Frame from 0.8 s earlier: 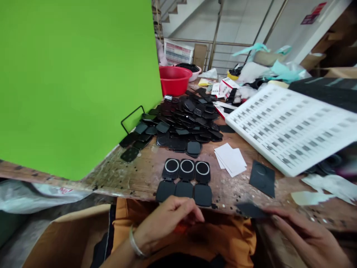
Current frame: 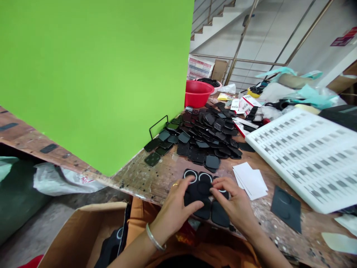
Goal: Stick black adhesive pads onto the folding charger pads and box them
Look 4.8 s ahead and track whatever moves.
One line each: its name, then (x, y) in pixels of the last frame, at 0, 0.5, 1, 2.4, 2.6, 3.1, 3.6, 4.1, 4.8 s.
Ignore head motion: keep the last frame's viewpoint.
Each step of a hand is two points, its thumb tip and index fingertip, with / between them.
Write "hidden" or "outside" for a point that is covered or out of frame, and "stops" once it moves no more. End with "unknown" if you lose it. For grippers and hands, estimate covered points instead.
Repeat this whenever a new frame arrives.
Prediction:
black adhesive pad with embossed ring: (201, 191) (214, 186) (216, 188) (222, 200) (221, 201) (218, 203) stops
black folding charger: (188, 185) (186, 191) (188, 192) (202, 212) (203, 213) stops
left hand: (198, 201)/(195, 181) (185, 199)/(180, 169) (191, 195)/(183, 170) (210, 207)/(215, 198) (212, 208)/(217, 200) (211, 211)/(217, 203) (209, 213)/(217, 203) (209, 209)/(215, 204) (208, 205)/(215, 199)
right hand: (214, 188)/(214, 193) (223, 188)/(225, 193) (223, 191)/(224, 195) (232, 194)/(235, 203) (232, 196)/(236, 206) (230, 197)/(233, 207) (227, 198)/(231, 206) (226, 197)/(229, 205) (227, 200)/(229, 207)

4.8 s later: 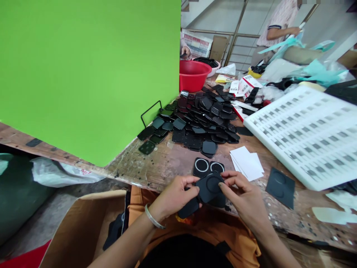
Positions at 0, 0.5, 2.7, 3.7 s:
white backing sheet with black border: (281, 188) (281, 188) (281, 188) (212, 181)
left hand: (203, 190)/(209, 184) (204, 192)/(211, 186) (172, 195)/(167, 203) (222, 182)/(220, 178)
right hand: (222, 184)/(223, 191) (220, 185)/(224, 193) (260, 167)/(256, 167) (224, 200)/(219, 191)

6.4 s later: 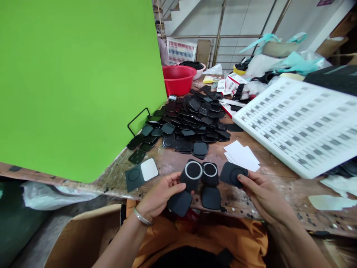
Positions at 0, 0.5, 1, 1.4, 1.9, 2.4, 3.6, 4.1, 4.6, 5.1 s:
black folding charger: (186, 188) (198, 207) (195, 209) (194, 210) (195, 212) (195, 208) (191, 201) (182, 220) outside outside
black adhesive pad with embossed ring: (234, 175) (215, 197) (210, 199) (210, 199) (211, 201) (208, 197) (203, 188) (194, 207) (88, 255) (91, 260)
left hand: (189, 185)/(192, 176) (199, 208)/(208, 188) (200, 211)/(211, 193) (200, 211)/(211, 195) (200, 212)/(212, 195) (202, 199)/(208, 189) (199, 193)/(202, 180) (192, 208)/(199, 201) (89, 250)/(99, 250) unknown
right hand: (239, 175)/(231, 170) (216, 190)/(211, 192) (212, 193)/(207, 192) (213, 194)/(207, 193) (214, 195)/(209, 194) (214, 193)/(212, 195) (218, 182)/(223, 178) (200, 185)/(203, 198) (212, 185)/(214, 187) (203, 190)/(204, 190)

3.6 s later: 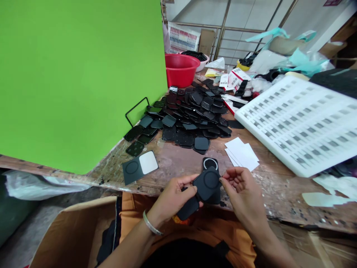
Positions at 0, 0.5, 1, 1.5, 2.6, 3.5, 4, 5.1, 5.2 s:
black folding charger: (196, 197) (187, 215) outside outside hidden hidden hidden hidden hidden
black folding charger: (211, 177) (211, 177) (211, 177) (211, 177) (211, 177) (211, 177) (211, 177) (195, 176) (195, 182)
white backing sheet with black border: (140, 167) (140, 167) (140, 167) (140, 167) (189, 177) (189, 184) (127, 166) stops
black adhesive pad with embossed ring: (208, 183) (199, 202) (82, 249) (86, 254) hidden hidden hidden hidden hidden
black adhesive pad with embossed ring: (132, 170) (132, 170) (132, 170) (132, 170) (184, 186) (189, 199) (206, 184) (224, 170) (221, 174)
left hand: (203, 188)/(205, 175) (195, 203)/(201, 196) (83, 243)/(94, 242) unknown
right hand: (221, 177)/(226, 173) (203, 180)/(205, 193) (214, 180)/(215, 182) (204, 185)/(205, 184) (198, 186)/(189, 182) (198, 209)/(184, 205) (216, 187)/(221, 181) (228, 169)/(229, 172) (226, 170)/(226, 172)

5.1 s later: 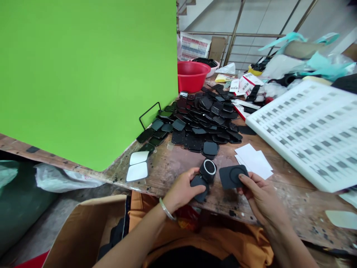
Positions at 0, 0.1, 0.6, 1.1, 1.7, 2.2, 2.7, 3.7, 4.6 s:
black folding charger: (204, 180) (205, 186) (203, 204) (202, 206) (202, 205) (203, 205) (203, 204) (205, 213) (199, 209)
black adhesive pad with embossed ring: (234, 176) (231, 179) (218, 191) (217, 193) (216, 193) (217, 193) (216, 192) (219, 201) (212, 195)
left hand: (206, 190)/(203, 172) (204, 187)/(205, 180) (207, 195)/(210, 192) (207, 197)/(212, 192) (206, 196)/(213, 192) (207, 196)/(213, 191) (208, 195)/(211, 190) (210, 204)/(213, 197) (210, 209)/(209, 203)
right hand: (239, 175)/(240, 178) (237, 176)/(237, 178) (224, 186)/(225, 191) (222, 188)/(222, 191) (221, 188)/(220, 188) (221, 187)/(220, 188) (221, 188)/(222, 193) (219, 194)/(219, 193) (211, 197)/(212, 185)

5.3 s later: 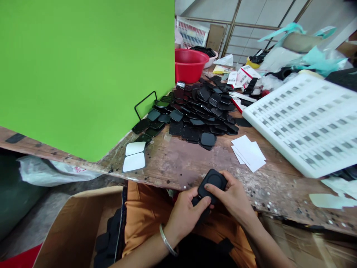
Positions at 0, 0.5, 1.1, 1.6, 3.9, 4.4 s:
left hand: (212, 198)/(212, 198) (211, 191)/(217, 199) (207, 188)/(213, 193) (216, 199)/(215, 193) unknown
right hand: (207, 185)/(211, 180) (231, 167)/(221, 184) (225, 173)/(221, 185) (222, 173)/(219, 181) unknown

